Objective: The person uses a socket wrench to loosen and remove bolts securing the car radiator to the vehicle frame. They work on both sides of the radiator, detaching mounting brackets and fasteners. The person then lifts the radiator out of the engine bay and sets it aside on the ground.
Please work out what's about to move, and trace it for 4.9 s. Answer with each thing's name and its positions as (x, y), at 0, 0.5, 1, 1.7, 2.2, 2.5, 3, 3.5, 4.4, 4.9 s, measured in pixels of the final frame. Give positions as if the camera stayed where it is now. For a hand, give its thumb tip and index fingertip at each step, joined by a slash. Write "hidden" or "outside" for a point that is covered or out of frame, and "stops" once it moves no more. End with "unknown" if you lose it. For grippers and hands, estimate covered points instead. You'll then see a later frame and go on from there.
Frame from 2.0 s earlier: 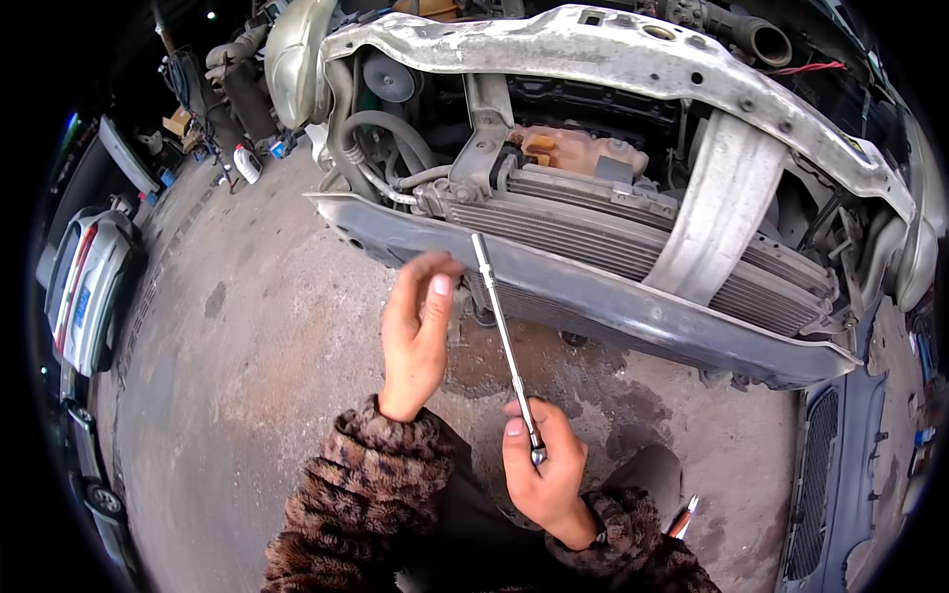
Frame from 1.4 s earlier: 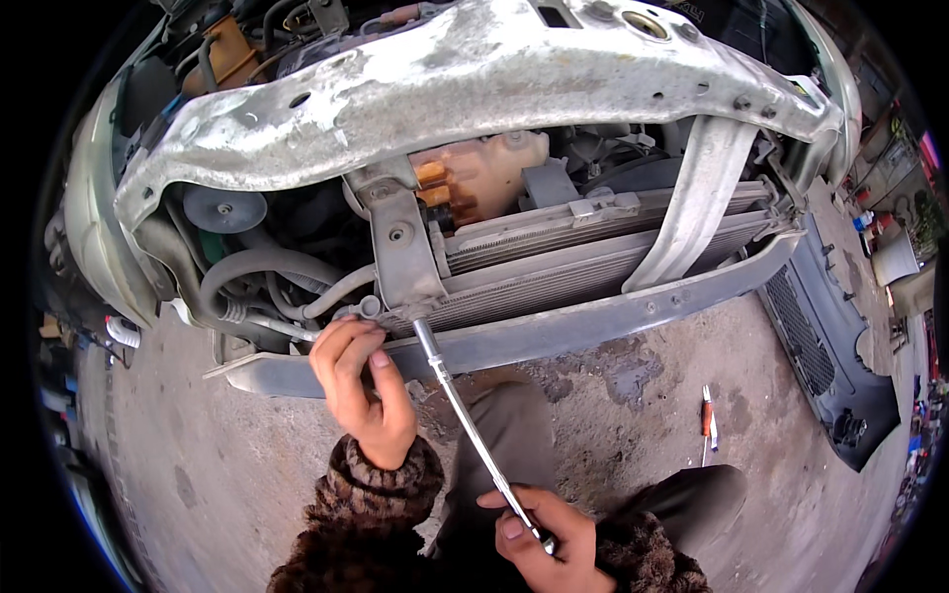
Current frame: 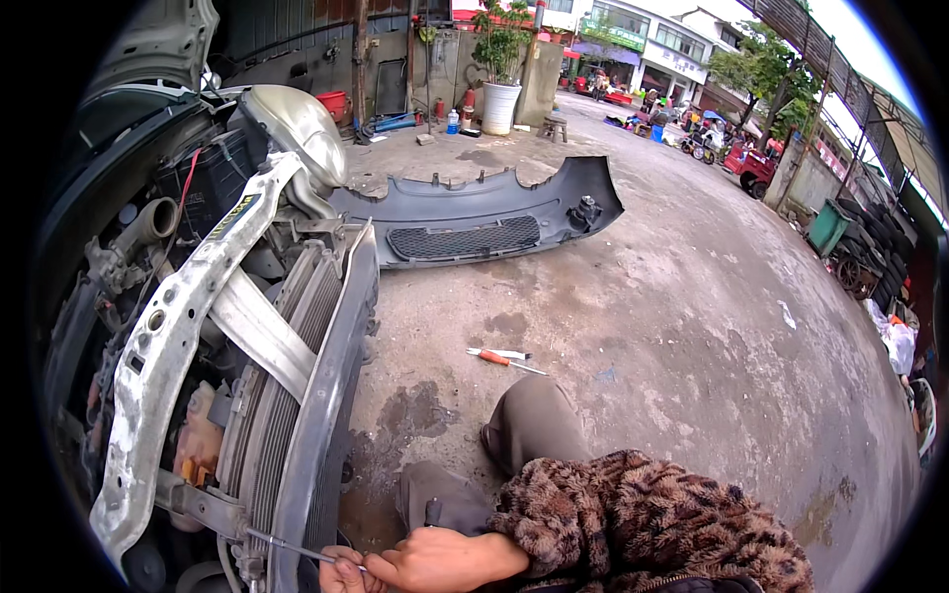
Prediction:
chrome ratchet socket wrench with extension bar: (329, 559) (357, 557) (365, 558) (357, 552) (351, 537) (368, 550) (364, 543) (356, 537) hidden hidden
left hand: (333, 553)/(355, 556) (336, 557)/(358, 560) (322, 555)/(337, 555) (304, 545)/(323, 542) (291, 537)/(317, 545) (289, 542)/(317, 549) (282, 538)/(313, 545) (279, 537)/(318, 550) (274, 543)/(320, 560) (254, 552)/(268, 530)
right hand: (404, 579)/(387, 565) (426, 520)/(400, 489) (458, 523)/(390, 497) (450, 540)/(405, 523) (462, 567)/(405, 558) (445, 501)/(402, 485) (461, 579)/(408, 579) (472, 583)/(436, 580) (443, 560)/(431, 584) outside/(415, 587)

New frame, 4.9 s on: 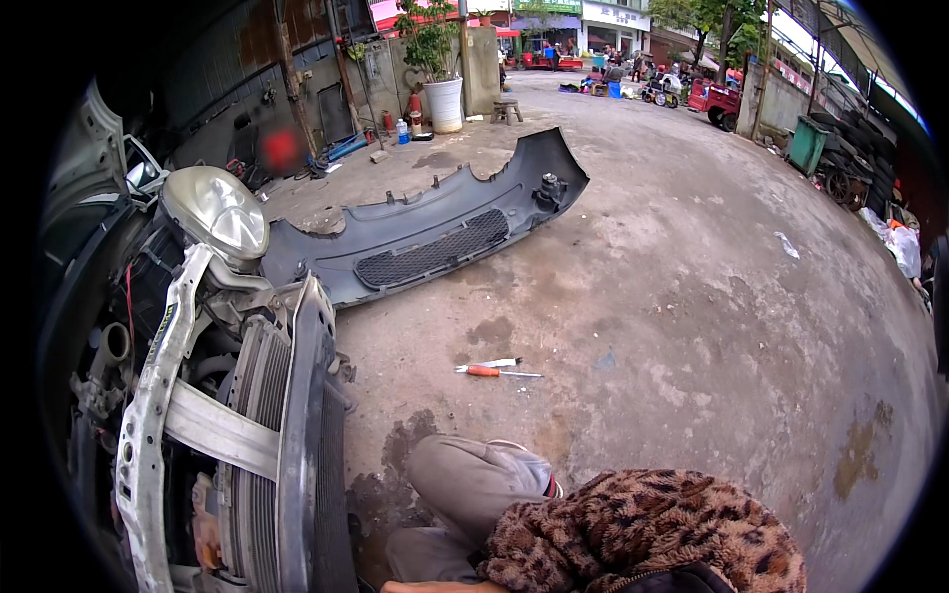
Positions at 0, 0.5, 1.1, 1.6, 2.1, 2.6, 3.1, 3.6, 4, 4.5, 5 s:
chrome ratchet socket wrench with extension bar: hidden (377, 586) (399, 476) (467, 367) (450, 336) (460, 318) (445, 399) (530, 381) (494, 385) (451, 386) (376, 355)
small metal socket: hidden hidden hidden (446, 414) (446, 414) (425, 421) (389, 431) (417, 423) (433, 418) (447, 414) hidden
left hand: outside outside (296, 500)/(312, 481) (418, 441)/(425, 442) (412, 414)/(413, 424) (460, 420)/(458, 420) (382, 430)/(394, 426) (448, 455)/(454, 452) (458, 454)/(454, 451) (435, 443)/(440, 441) (303, 361)/(319, 349)
right hand: outside outside (451, 492)/(429, 476) (485, 386)/(478, 384) (463, 348)/(456, 350) (475, 338)/(469, 337) (477, 404)/(469, 408) (558, 401)/(549, 401) (524, 394)/(512, 396) (484, 388)/(465, 378) (436, 353)/(403, 359)

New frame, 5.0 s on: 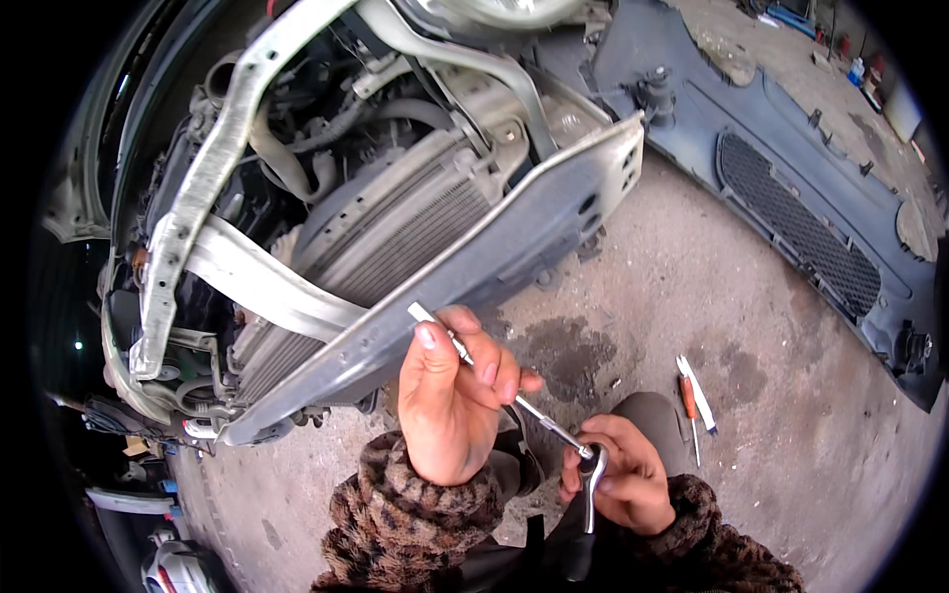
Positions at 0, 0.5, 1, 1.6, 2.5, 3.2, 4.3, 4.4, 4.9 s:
chrome ratchet socket wrench with extension bar: (541, 418) (568, 189) (543, 157) (534, 161) (553, 135) (511, 146) (532, 162) (533, 187) (510, 175)
left hand: (416, 328)/(474, 320) (450, 191)/(524, 183) (559, 294)/(573, 279) (557, 292)/(511, 192) (591, 251)/(563, 187) (561, 234)/(558, 224) (440, 92)/(447, 75) (421, 98)/(429, 91) (411, 93)/(428, 85)
right hand: (607, 487)/(586, 423) (602, 256)/(585, 217) (571, 193)/(548, 168) (579, 161)/(536, 144) (591, 144)/(564, 146) (494, 158)/(490, 145) (533, 185)/(536, 172) (543, 168)/(513, 165) (502, 181)/(501, 156)

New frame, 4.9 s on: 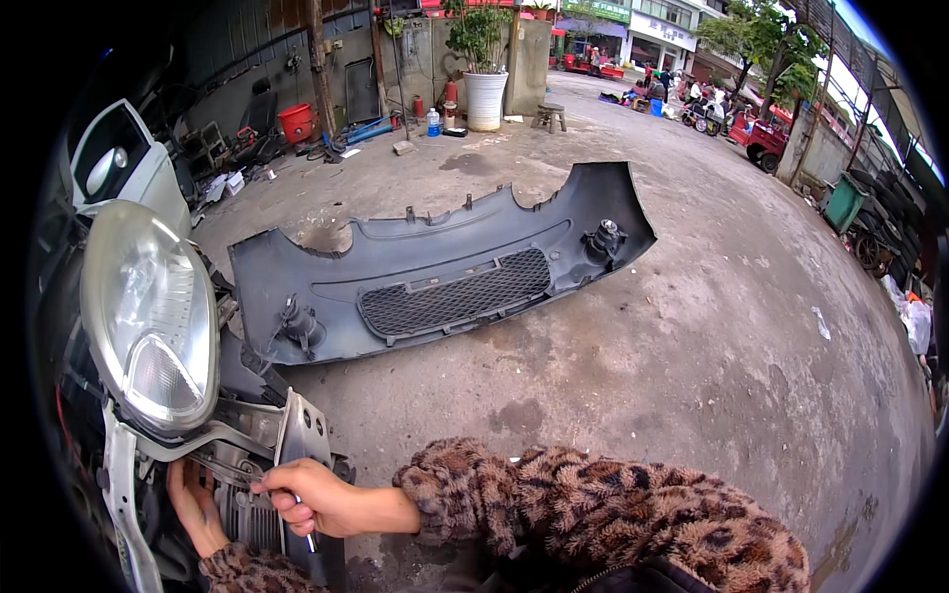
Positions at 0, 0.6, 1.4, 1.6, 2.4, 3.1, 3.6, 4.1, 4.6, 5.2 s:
chrome ratchet socket wrench with extension bar: (267, 488) (257, 479) (257, 488) (247, 486) (253, 480) (252, 480) (251, 480) (266, 473) (250, 490) (252, 484)
right hand: (267, 496)/(254, 479) (276, 501)/(275, 491) (267, 507)/(265, 493) (258, 496)/(261, 483) (262, 496)/(256, 479) (263, 489)/(262, 473) (272, 498)/(269, 478) (256, 481)/(256, 470) (265, 499)/(248, 476) (265, 494)/(250, 468)

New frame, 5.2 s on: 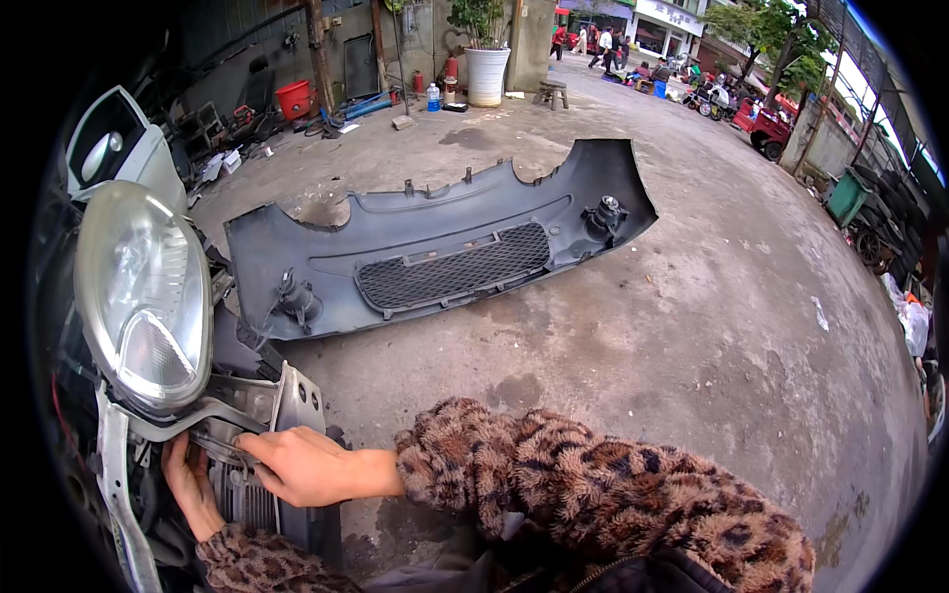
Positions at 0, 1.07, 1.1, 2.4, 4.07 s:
chrome ratchet socket wrench with extension bar: (249, 460) (269, 465) (270, 459) (259, 465) (271, 458)
right hand: (262, 470)/(247, 443) (276, 495)/(255, 446) (275, 494)/(254, 447) (294, 497)/(278, 489) (274, 475)/(267, 473)

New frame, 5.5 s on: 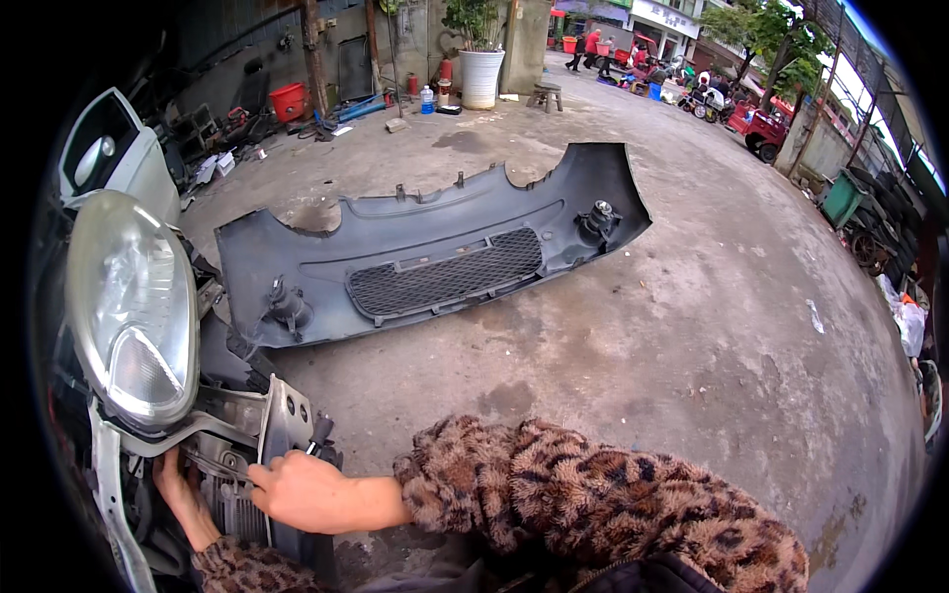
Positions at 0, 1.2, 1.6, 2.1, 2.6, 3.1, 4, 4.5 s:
chrome ratchet socket wrench with extension bar: (255, 479) (261, 464) (263, 465) (242, 473) (241, 476) (248, 464) (249, 456) (242, 476)
right hand: (282, 501)/(273, 494) (269, 485)/(253, 472) (265, 483)/(246, 457) (264, 492)/(247, 477) (262, 494)/(251, 479) (252, 484)/(242, 463) (250, 457)/(247, 455) (249, 486)/(247, 473)

